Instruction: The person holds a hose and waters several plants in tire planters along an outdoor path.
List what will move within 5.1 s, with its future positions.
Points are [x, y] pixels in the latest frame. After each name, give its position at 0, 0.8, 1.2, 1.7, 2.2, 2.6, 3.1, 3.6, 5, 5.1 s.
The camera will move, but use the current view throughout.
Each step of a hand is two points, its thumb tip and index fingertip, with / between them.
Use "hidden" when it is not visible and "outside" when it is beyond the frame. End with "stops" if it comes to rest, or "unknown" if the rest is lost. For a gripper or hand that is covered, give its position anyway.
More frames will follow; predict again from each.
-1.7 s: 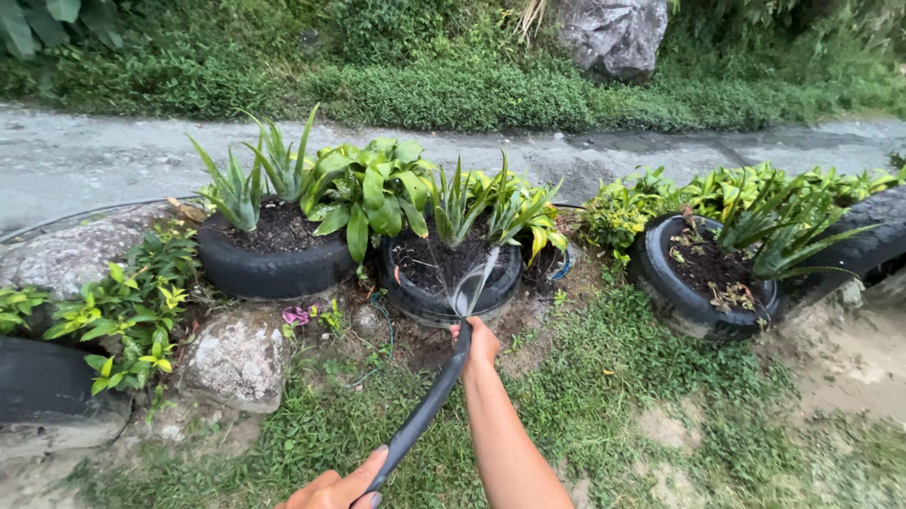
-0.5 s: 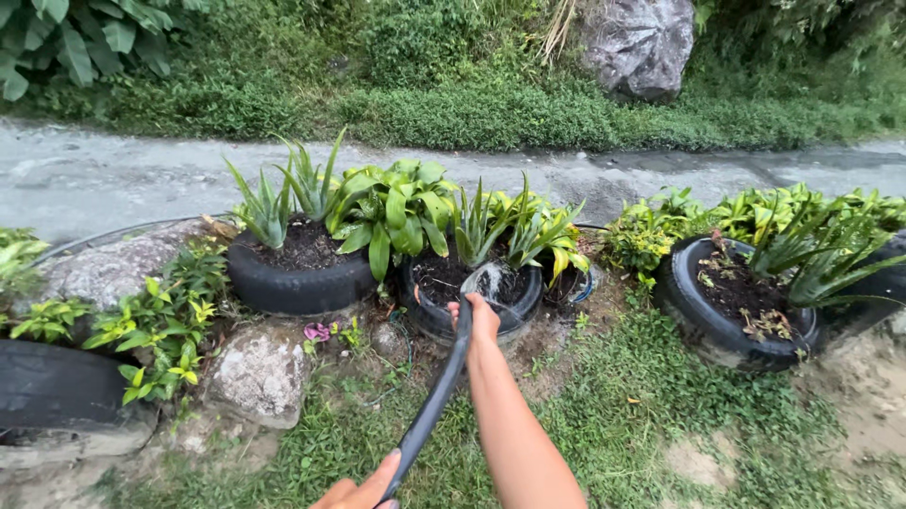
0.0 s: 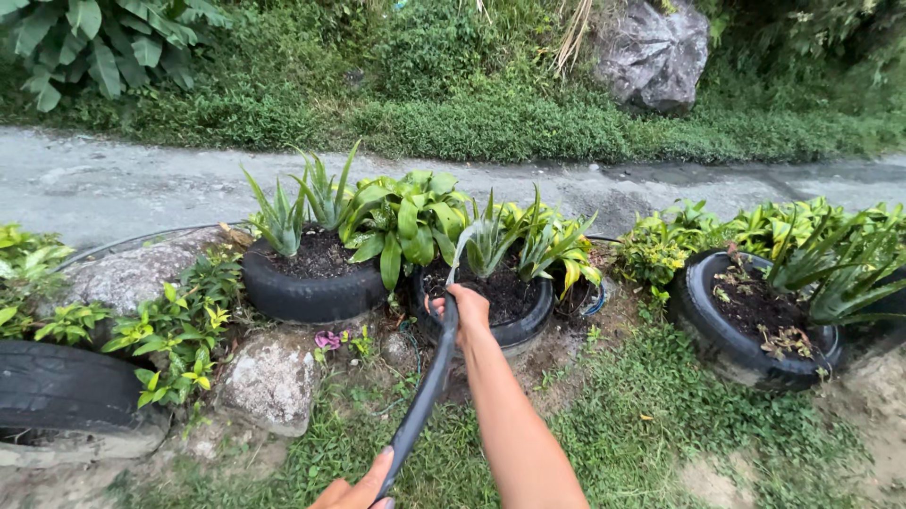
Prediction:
black garden hose: [425, 399] [442, 413] [477, 415] [508, 418] [515, 427] [522, 425] [527, 425] [529, 423] [487, 418] [492, 410]
left hand: [388, 499]/[388, 451] outside/[401, 465] outside/[431, 481] outside/[462, 481] outside/[466, 486] outside/[471, 480] outside/[482, 479] outside/[483, 475] outside/[447, 463] outside/[450, 458]
right hand: [450, 286]/[446, 290] [467, 302]/[459, 311] [482, 307]/[471, 321] [512, 309]/[507, 316] [516, 312]/[511, 317] [526, 309]/[519, 316] [531, 308]/[523, 317] [531, 308]/[524, 316] [517, 305]/[510, 312] [520, 303]/[513, 310]

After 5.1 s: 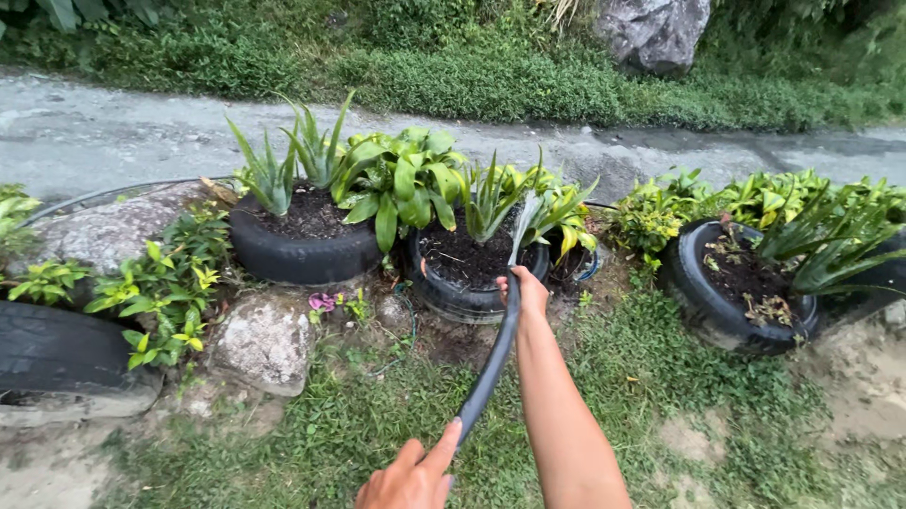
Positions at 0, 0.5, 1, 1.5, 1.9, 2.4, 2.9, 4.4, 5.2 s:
black garden hose: [490, 375] [505, 378] [512, 383] [487, 388] [462, 388] [453, 388] [454, 387] [458, 384] [464, 385]
left hand: [446, 491]/[453, 424] [471, 485]/[475, 424] [486, 500]/[486, 433] [463, 508]/[459, 440] outside/[432, 446] outside/[416, 447] outside/[417, 444] [421, 508]/[420, 441] outside/[428, 445]
right hand: [516, 267]/[508, 274] [524, 277]/[516, 286] [527, 279]/[517, 288] [502, 278]/[494, 286] [476, 276]/[469, 285] [470, 277]/[462, 285] [473, 276]/[465, 284] [477, 276]/[469, 286] [483, 274]/[476, 282]

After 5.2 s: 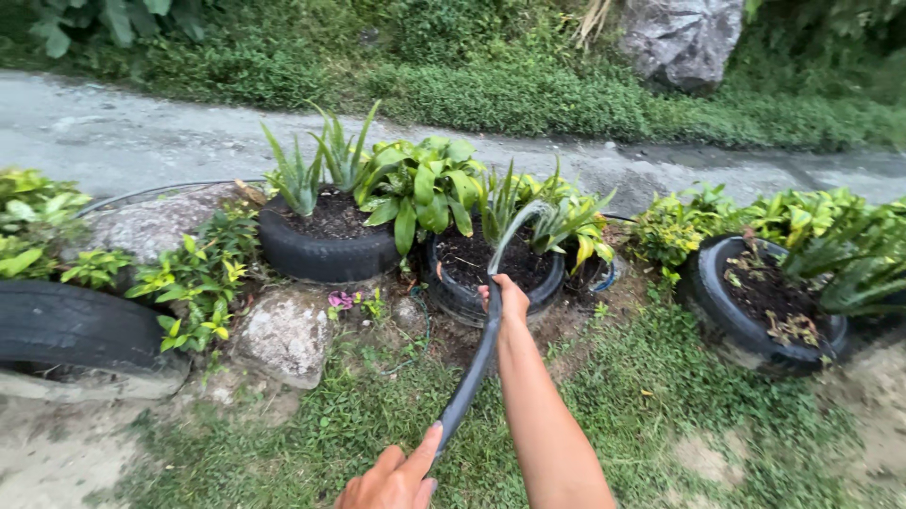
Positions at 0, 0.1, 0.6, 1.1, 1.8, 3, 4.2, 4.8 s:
black garden hose: [471, 379] [462, 379] [471, 384] [502, 389] [455, 391] [438, 394] [492, 399] [463, 398]
left hand: [428, 496]/[432, 429] [420, 496]/[422, 429] [427, 498]/[431, 432] [456, 499]/[463, 435] [418, 500]/[415, 443] [401, 506]/[399, 447] outside/[453, 446] outside/[422, 449]
right hand: [497, 276]/[490, 283] [485, 276]/[476, 285] [494, 283]/[485, 292] [529, 293]/[520, 301] [473, 292]/[465, 300] [456, 290]/[445, 302] [517, 298]/[508, 305] [484, 297]/[476, 306]

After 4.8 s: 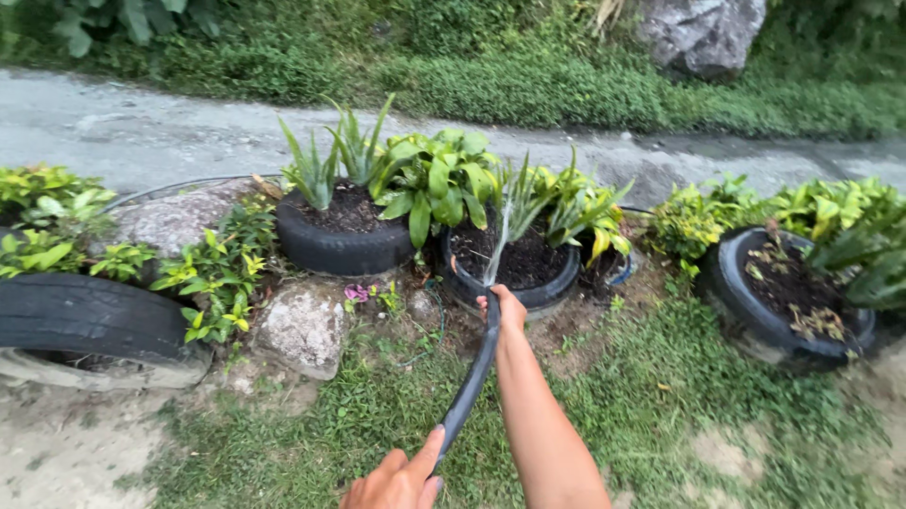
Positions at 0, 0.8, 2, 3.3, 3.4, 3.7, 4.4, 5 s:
black garden hose: [473, 383] [514, 389] [508, 451] [491, 451] [479, 445] [480, 433] [505, 413] [507, 410]
left hand: [433, 490]/[433, 430] [471, 493]/[478, 431] outside/[459, 508] outside/[451, 508] outside/[440, 498] outside/[444, 479] [484, 498]/[485, 446] [501, 494]/[496, 444]
right hand: [494, 286]/[486, 294] [541, 293]/[531, 300] [539, 295]/[526, 307] [524, 295]/[516, 303] [513, 293]/[505, 301] [507, 300]/[500, 310] [528, 298]/[517, 307] [518, 295]/[510, 302]

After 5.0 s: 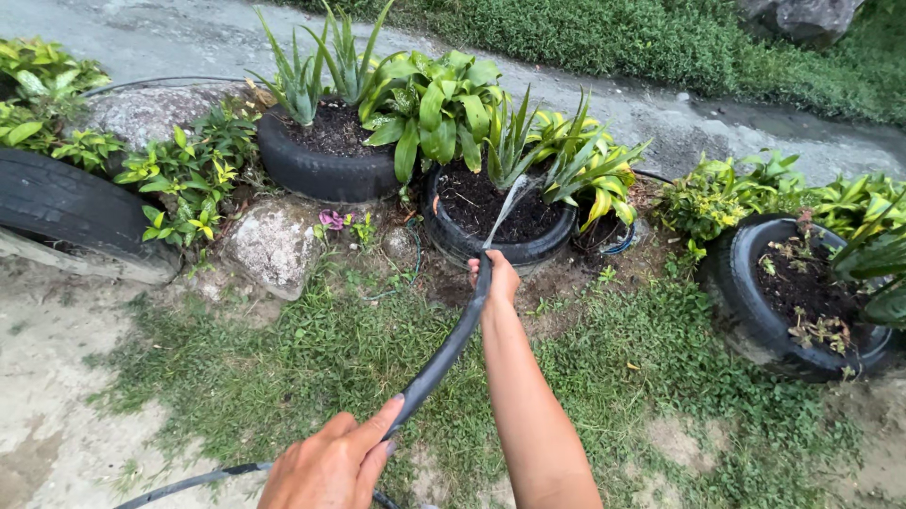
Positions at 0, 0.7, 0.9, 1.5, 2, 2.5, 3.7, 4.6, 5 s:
black garden hose: [437, 366] [438, 368] [439, 368] [438, 368] [438, 366] [439, 366] [435, 360] [373, 339] [379, 326]
left hand: [380, 451]/[395, 399] [383, 454]/[398, 401] [383, 453]/[397, 403] [384, 454]/[397, 405] [386, 452]/[399, 404] [386, 454]/[399, 404] [380, 457]/[391, 404] [324, 457]/[326, 403] [335, 442]/[334, 387]
right hand: [490, 250]/[480, 257] [489, 256]/[477, 263] [487, 257]/[475, 264] [485, 258]/[471, 266] [484, 256]/[472, 263] [485, 255]/[473, 263] [480, 235]/[469, 245] [396, 203]/[388, 214] [400, 185]/[392, 193]

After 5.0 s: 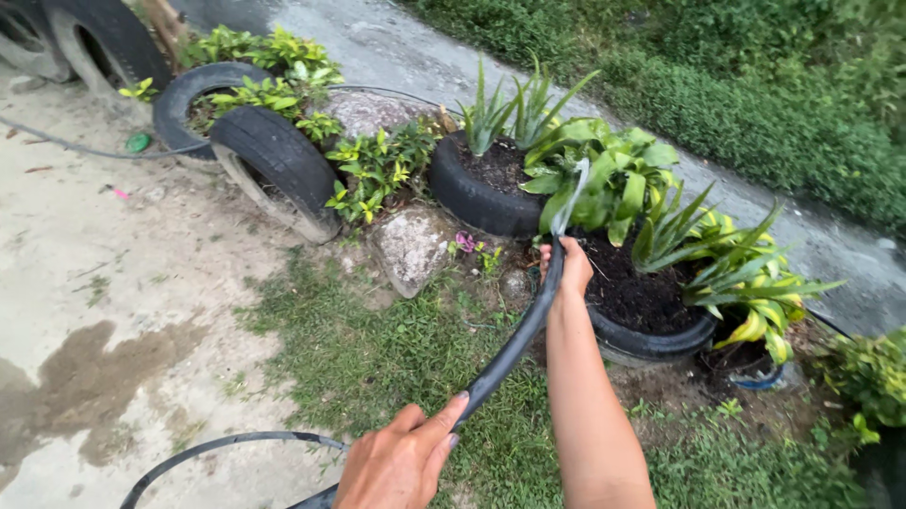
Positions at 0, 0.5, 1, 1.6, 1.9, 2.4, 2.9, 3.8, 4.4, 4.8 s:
black garden hose: [505, 358] [522, 356] [525, 354] [533, 355] [533, 354] [539, 358] [469, 349] [273, 297] outside outside
left hand: [447, 445]/[462, 395] [463, 439]/[479, 389] [463, 435]/[482, 388] [473, 433]/[491, 388] [474, 432]/[492, 387] [479, 438]/[497, 391] [408, 436]/[423, 387] [170, 418]/[161, 376] outside outside
right hand: [564, 237]/[553, 242] [584, 232]/[569, 242] [588, 231]/[575, 237] [600, 233]/[590, 236] [600, 233]/[589, 237] [605, 239]/[588, 247] [528, 225]/[517, 232] [347, 128]/[349, 131] outside outside

